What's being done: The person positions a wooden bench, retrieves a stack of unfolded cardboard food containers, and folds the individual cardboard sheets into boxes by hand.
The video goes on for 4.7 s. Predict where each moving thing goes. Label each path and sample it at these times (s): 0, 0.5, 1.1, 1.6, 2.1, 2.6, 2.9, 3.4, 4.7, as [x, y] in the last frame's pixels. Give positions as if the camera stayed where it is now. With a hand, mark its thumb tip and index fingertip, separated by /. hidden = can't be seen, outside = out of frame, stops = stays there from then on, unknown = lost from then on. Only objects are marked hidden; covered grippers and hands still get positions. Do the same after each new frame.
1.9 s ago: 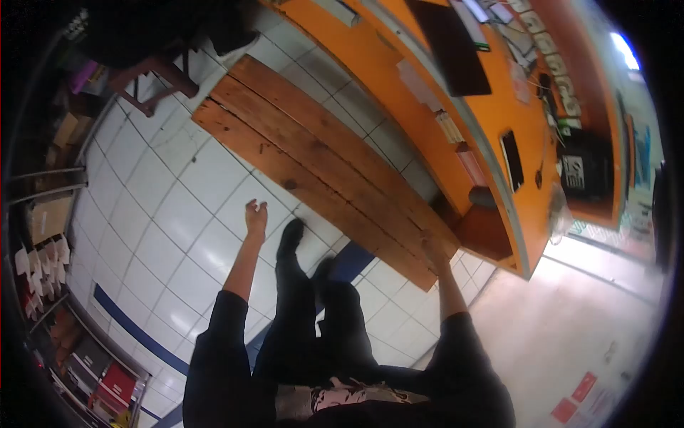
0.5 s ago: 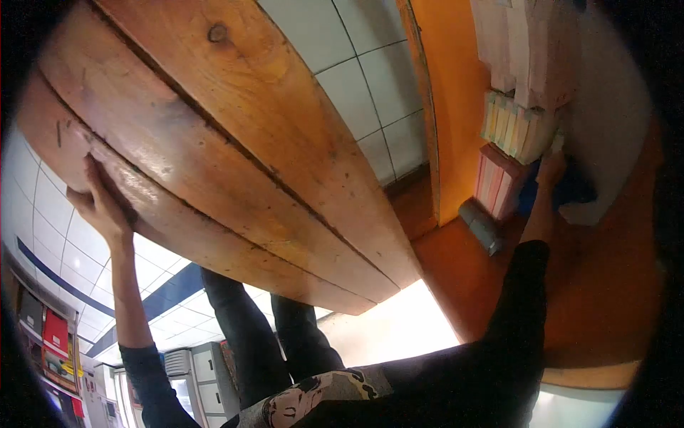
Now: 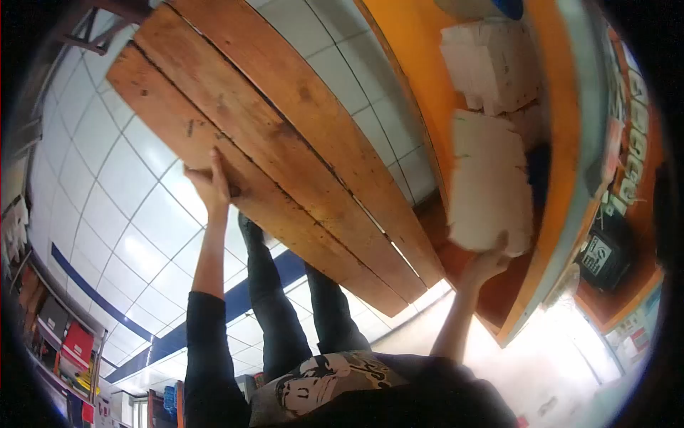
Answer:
stack of flat cardboard box blanks: [489, 182] [207, 278] [157, 159] [126, 160] [173, 155] [187, 143] [204, 144] [238, 198] [251, 198]
left hand: [215, 151]/[185, 160] [49, 229]/[76, 141] [115, 149]/[141, 135] [111, 151]/[137, 134] [198, 192]/[197, 195] [228, 185]/[230, 196] [190, 178]/[193, 190] [246, 235]/[208, 238] [264, 225]/[238, 223]
right hand: [501, 230]/[507, 227] [343, 300]/[350, 279] [292, 205]/[293, 175] [243, 193]/[243, 157] [241, 158]/[247, 122] [247, 142]/[249, 114] [238, 143]/[247, 117] [282, 214]/[277, 180] [302, 189]/[311, 159]

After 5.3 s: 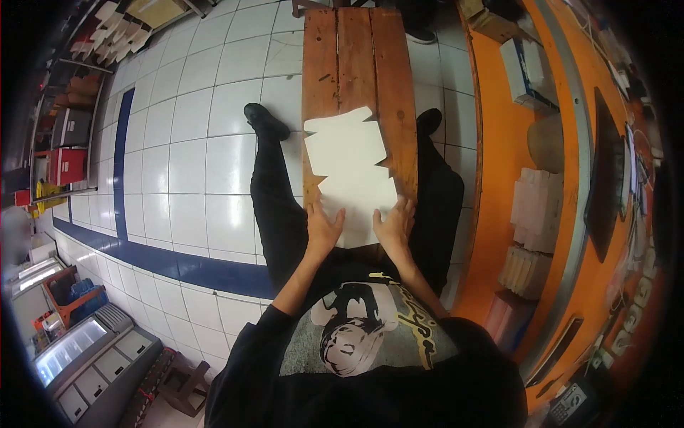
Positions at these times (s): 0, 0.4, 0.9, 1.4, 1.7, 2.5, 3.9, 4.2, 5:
stack of flat cardboard box blanks: [349, 177] [350, 177] [366, 132] stops
smaller bunch of printed cardboard box blanks: hidden hidden [337, 165] [340, 164] [331, 173] [337, 174] [331, 165] [336, 165] [283, 141]
left hand: [341, 210]/[319, 193] [334, 208]/[316, 192] [332, 212]/[312, 195] [339, 196]/[329, 190] [338, 202]/[334, 201] [338, 199]/[334, 198] [331, 191]/[334, 190] [339, 191]/[345, 188] [300, 175]/[308, 179]
right hand: [377, 209]/[398, 198] [380, 204]/[396, 193] [392, 208]/[403, 205] [381, 183]/[388, 171] [369, 194]/[375, 181] [421, 181]/[419, 183] [338, 172]/[345, 146] [366, 165]/[375, 172] [346, 231]/[336, 195]

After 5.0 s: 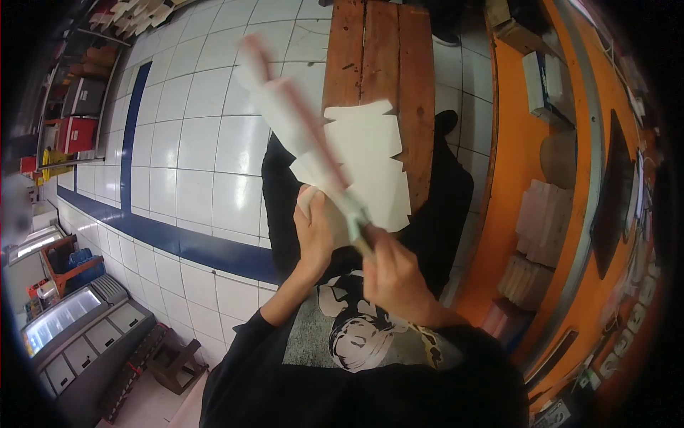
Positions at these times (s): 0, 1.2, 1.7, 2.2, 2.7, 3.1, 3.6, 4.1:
smaller bunch of printed cardboard box blanks: [312, 155] [270, 168] [345, 138] [348, 153] [344, 152] [345, 150] [346, 153] [350, 158]
left hand: [325, 191]/[332, 195] [290, 180]/[312, 183] [322, 186]/[330, 173] [350, 185]/[339, 169] [352, 186]/[333, 171] [355, 188]/[336, 172] [353, 212]/[324, 182] [348, 214]/[327, 181]
right hand: [368, 258]/[365, 222] [354, 261]/[350, 223] [394, 185]/[389, 168] [391, 194]/[397, 190] [379, 199]/[397, 182] [370, 207]/[395, 187] [394, 195]/[395, 193] [380, 213]/[382, 212]

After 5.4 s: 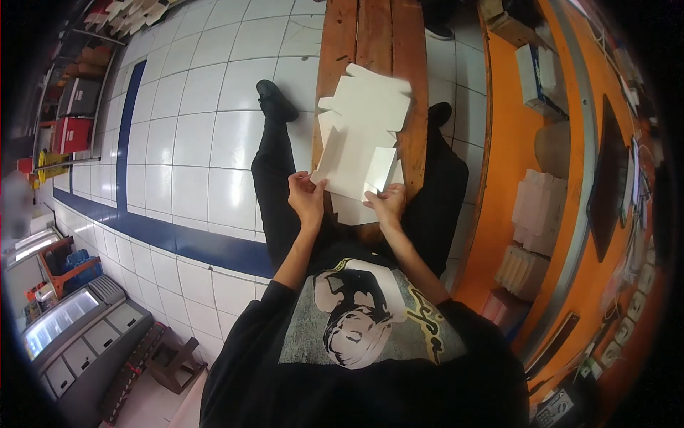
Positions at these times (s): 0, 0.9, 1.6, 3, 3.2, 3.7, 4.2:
left hand: [325, 180]/[306, 174] [335, 191]/[333, 180] [330, 179]/[311, 165] [368, 195]/[377, 180] [368, 195]/[377, 180] [367, 194]/[371, 182] [383, 181]/[373, 177]
right hand: [367, 194]/[387, 186] [367, 191]/[384, 185] [369, 191]/[388, 184] [387, 182]/[396, 179] [383, 182]/[386, 181] [370, 198]/[371, 188] [381, 193]/[387, 186]

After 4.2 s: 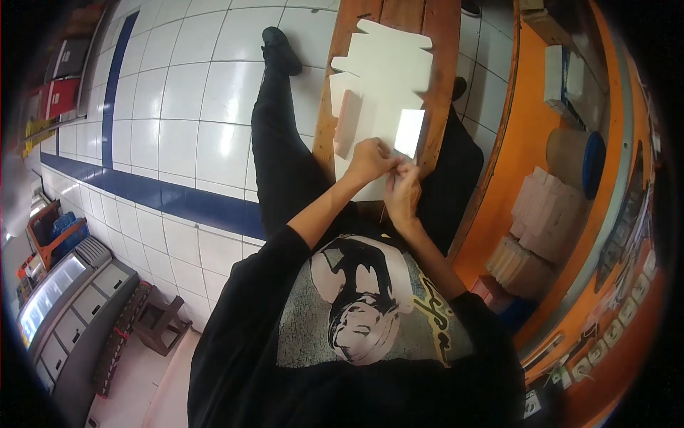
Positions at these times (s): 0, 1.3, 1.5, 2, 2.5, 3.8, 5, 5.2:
smaller bunch of printed cardboard box blanks: [384, 94] [384, 95] [387, 96] [384, 94] [382, 95] [385, 90] [381, 114] [382, 113]
left hand: [396, 158]/[384, 151] [382, 157]/[375, 135] [381, 167]/[376, 143] [359, 174]/[371, 148] [355, 159]/[367, 146] [364, 142]/[363, 135] [335, 181]/[372, 138] [342, 153]/[369, 126]
right hand: [393, 171]/[401, 166] [378, 187]/[388, 171] [390, 168]/[410, 165] [392, 160]/[411, 156] [398, 161]/[415, 159] [381, 146]/[389, 141] [403, 156]/[398, 139] [402, 157]/[399, 137]

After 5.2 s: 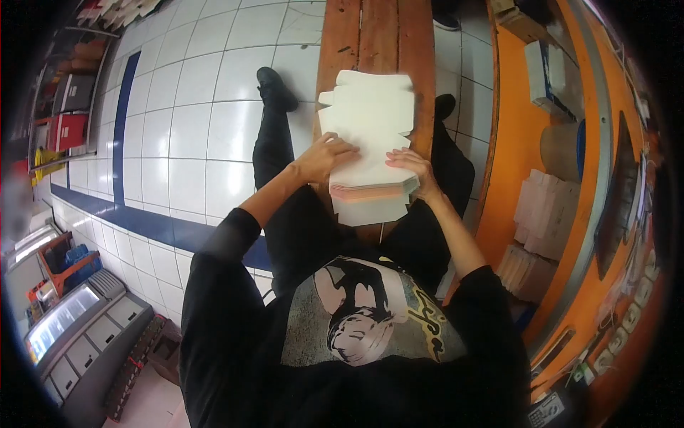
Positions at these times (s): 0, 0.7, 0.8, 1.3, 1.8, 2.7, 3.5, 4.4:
smaller bunch of printed cardboard box blanks: [371, 141] [373, 117] [373, 118] [370, 151] [371, 145] [371, 151] stops
left hand: [338, 184]/[360, 156] [363, 133]/[334, 118] [364, 134]/[336, 121] [341, 177]/[351, 167] [350, 181]/[353, 166] [340, 179]/[346, 166] [337, 179]/[341, 167] [332, 176]/[335, 167]
right hand: [394, 181]/[389, 163] [394, 129]/[401, 133] [394, 131]/[401, 133] [403, 177]/[396, 168] [398, 171]/[401, 158] [400, 183]/[396, 169] [398, 184]/[393, 169] [398, 183]/[392, 176]

